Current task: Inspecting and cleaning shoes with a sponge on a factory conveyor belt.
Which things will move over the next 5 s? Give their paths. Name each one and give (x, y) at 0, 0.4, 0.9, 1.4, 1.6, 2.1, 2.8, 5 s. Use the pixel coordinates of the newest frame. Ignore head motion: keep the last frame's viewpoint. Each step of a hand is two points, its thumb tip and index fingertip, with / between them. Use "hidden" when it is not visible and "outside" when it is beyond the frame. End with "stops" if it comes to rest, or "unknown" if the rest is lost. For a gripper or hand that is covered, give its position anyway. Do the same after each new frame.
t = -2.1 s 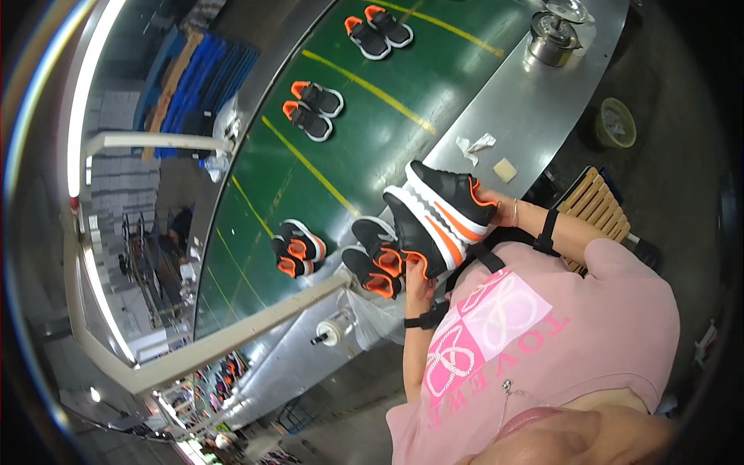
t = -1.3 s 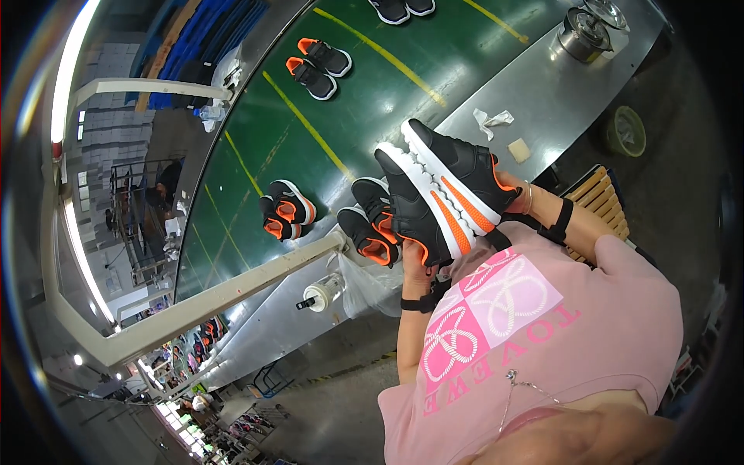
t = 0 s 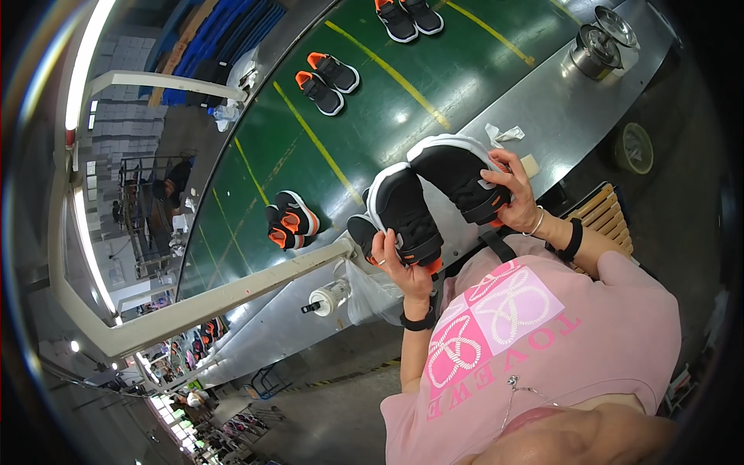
black and orange sneaker: (405, 216) (408, 212) (433, 216) (435, 211) (435, 202) (430, 201) (406, 190) (310, 166)
black and orange sneaker: (460, 177) (452, 183) (468, 198) (470, 196) (467, 186) (462, 185) (417, 161) (328, 150)
black and orange sneaker: (296, 214) (296, 214) (296, 214) (296, 214) (296, 214) (296, 214) (296, 214) (418, 134)
left hand: (414, 247)/(388, 230) (417, 240)/(394, 216) (412, 230)/(414, 217) (417, 225)/(415, 211) (423, 218)/(416, 203) (432, 223)/(423, 215) (430, 185)/(423, 175) (424, 174)/(409, 176)
right hand: (495, 197)/(481, 173) (481, 204)/(469, 168) (478, 177)/(473, 178) (482, 173)/(478, 173) (487, 174)/(477, 163) (487, 179)/(483, 181) (482, 168)/(488, 176) (489, 176)/(493, 179)

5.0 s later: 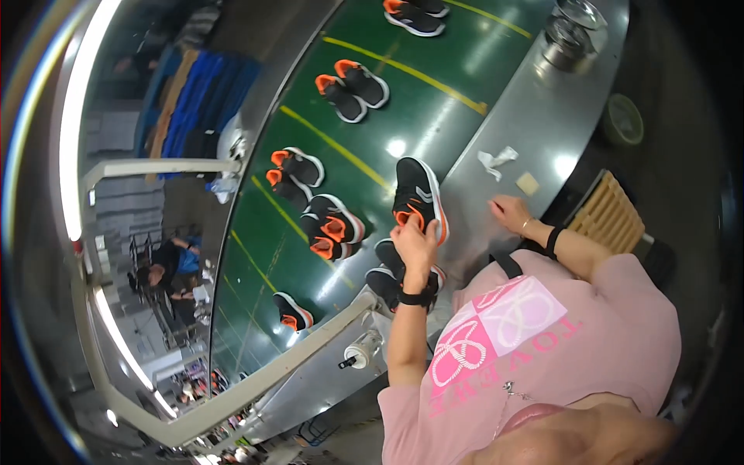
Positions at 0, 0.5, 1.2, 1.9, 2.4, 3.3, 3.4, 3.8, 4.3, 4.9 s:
black and orange sneaker: (417, 200) (457, 227) (452, 221) (450, 218) stops
small beige sponge: (528, 184) (528, 189) (446, 182) (436, 185) (443, 184) (453, 182) (438, 184) (436, 183) (440, 183) (445, 182)
left hand: (430, 220)/(416, 225) (464, 236)/(446, 237) (467, 224)/(432, 212) stops
right hand: (492, 204)/(497, 206) (525, 190)/(528, 172) (438, 191)/(445, 184) (430, 193)/(436, 184) (437, 194)/(443, 185) (445, 191)/(451, 184) (432, 191)/(439, 184) (432, 192)/(438, 185) (432, 191)/(439, 182) (437, 193)/(444, 184)

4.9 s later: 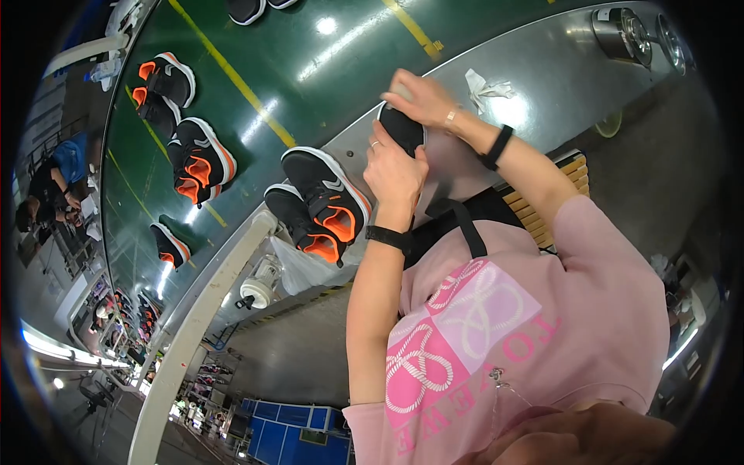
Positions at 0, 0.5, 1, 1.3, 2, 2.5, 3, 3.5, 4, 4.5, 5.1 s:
black and orange sneaker: (401, 138) (401, 140) (402, 137) (401, 138) (399, 140) (401, 137) (401, 137) (405, 131) (400, 133) (395, 138) (246, 391)
small beige sponge: (401, 91) (385, 86) (411, 94) (390, 87) (379, 90) (406, 94) (428, 103) hidden hidden hidden (447, 118)
left hand: (419, 152)/(374, 126) (416, 151)/(372, 124) (419, 152)/(374, 125) (416, 151)/(372, 124) (417, 152)/(373, 124) (417, 150)/(374, 124) (416, 149)/(373, 123) (420, 147)/(375, 120) (414, 142)/(369, 122) (415, 148)/(366, 121) (253, 378)/(241, 404)
right hand: (385, 101)/(397, 91) (371, 94)/(383, 83) (394, 102)/(404, 89) (378, 98)/(388, 84) (371, 100)/(382, 87) (391, 105)/(401, 92) (419, 110)/(430, 100) (440, 97)/(433, 76) (391, 86)/(374, 60) (438, 96)/(439, 114) (334, 171)/(353, 174)

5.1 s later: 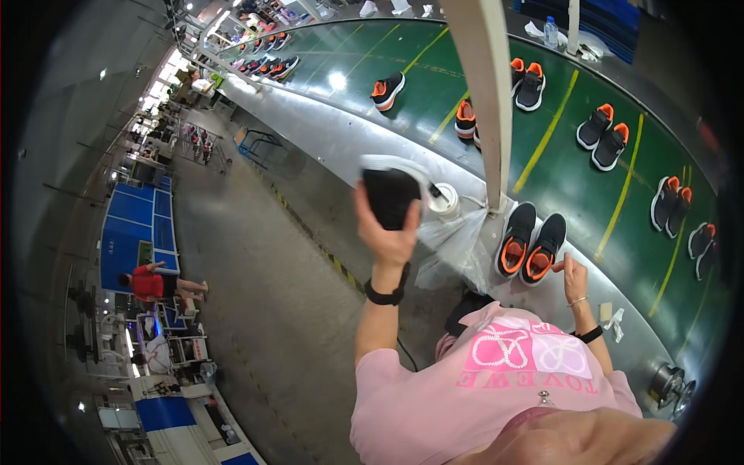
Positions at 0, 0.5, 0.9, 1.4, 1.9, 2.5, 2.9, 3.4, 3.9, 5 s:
black and orange sneaker: (392, 193) (385, 88) (403, 90) (410, 83) stops
black and orange sneaker: (515, 77) (515, 77) (515, 77) (515, 77) (515, 77) (515, 77) (515, 77) (478, 71) (485, 87) (595, 203)
black and orange sneaker: (530, 87) (530, 87) (530, 87) (530, 87) (530, 87) (530, 87) (530, 87) (492, 90) (506, 102) (562, 214)
pair of black and orange sneakers: (602, 137) (602, 137) (602, 137) (602, 137) (602, 137) (602, 137) (602, 137) (576, 133) (581, 137) (628, 389)
left hand: (419, 205)/(358, 182) (400, 99)/(368, 81) (411, 94)/(397, 78) (424, 126)/(418, 120) (395, 134)/(386, 139) (562, 241)/(568, 229) (571, 129)/(566, 128) (501, 62)/(485, 55) (513, 85)/(504, 79) (597, 208)/(601, 203)
right hand: (568, 253)/(557, 267) (541, 209)/(530, 217) (535, 217)/(529, 228) (534, 227)/(529, 241) (539, 244)/(537, 253) (583, 267)/(580, 271) (628, 200)/(627, 200) (600, 123)/(595, 108) (596, 134)/(596, 134) (577, 396)/(578, 400)

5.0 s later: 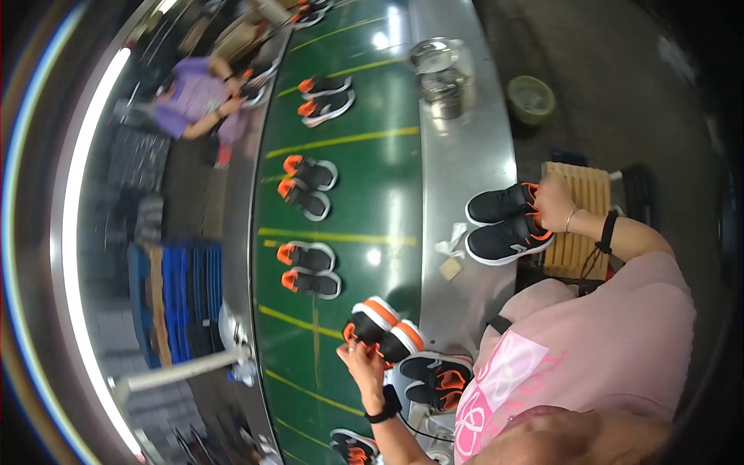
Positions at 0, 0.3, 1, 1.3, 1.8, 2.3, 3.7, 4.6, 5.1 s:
black and orange sneaker: (370, 322) (420, 306) (447, 309) (447, 310) (444, 301) (443, 298) (422, 290) (429, 310) (408, 305)
black and orange sneaker: (398, 343) (444, 335) (454, 338) (453, 338) (454, 330) (454, 327) (422, 338) (430, 363) (404, 364)
pair of black and orange sneakers: (509, 223) (574, 202) (595, 230) (595, 230) (595, 230) (595, 230) hidden hidden hidden
left hand: (375, 348)/(368, 348) (419, 338)/(414, 330) (466, 334)/(467, 320) (468, 333)/(469, 319) (464, 317)/(464, 304) (467, 328)/(436, 338) (439, 345)/(437, 333) (436, 372)/(422, 360) (432, 358)/(402, 369)
right hand: (538, 220)/(540, 211) (587, 219)/(591, 215) (537, 220)/(532, 211) (460, 286)/(440, 285) (472, 219)/(458, 210) (457, 297)/(437, 285) (444, 283)/(438, 291) (453, 297)/(423, 285) (441, 290)/(409, 276)

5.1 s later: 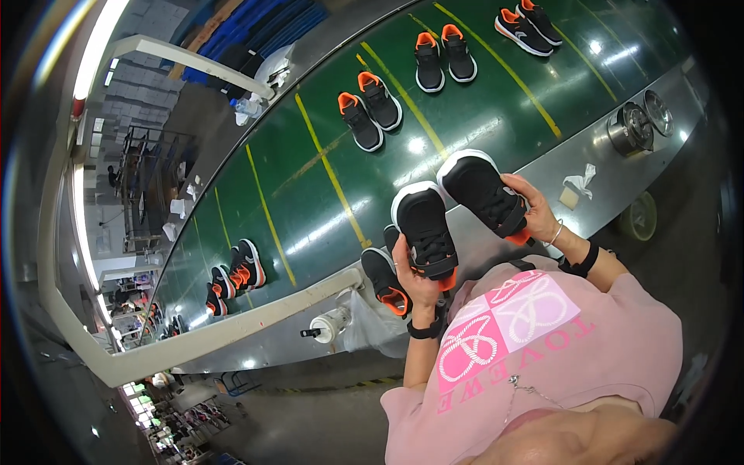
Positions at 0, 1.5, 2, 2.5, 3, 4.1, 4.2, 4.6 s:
black and orange sneaker: (485, 195) (494, 212) (493, 213) (502, 225) (494, 212) stops
black and orange sneaker: (424, 232) (459, 223) (458, 225) (471, 243) (465, 232) (457, 225) stops
left hand: (432, 253)/(402, 234) (433, 230)/(451, 236) (434, 230)/(449, 232) (448, 233)/(455, 241) (464, 236)/(446, 231) (447, 244)/(439, 225) stops
right hand: (503, 217)/(499, 179) (512, 195)/(505, 198) (509, 195)/(506, 207) (510, 204)/(506, 207) (500, 212)/(504, 201) (514, 213)/(509, 199) stops

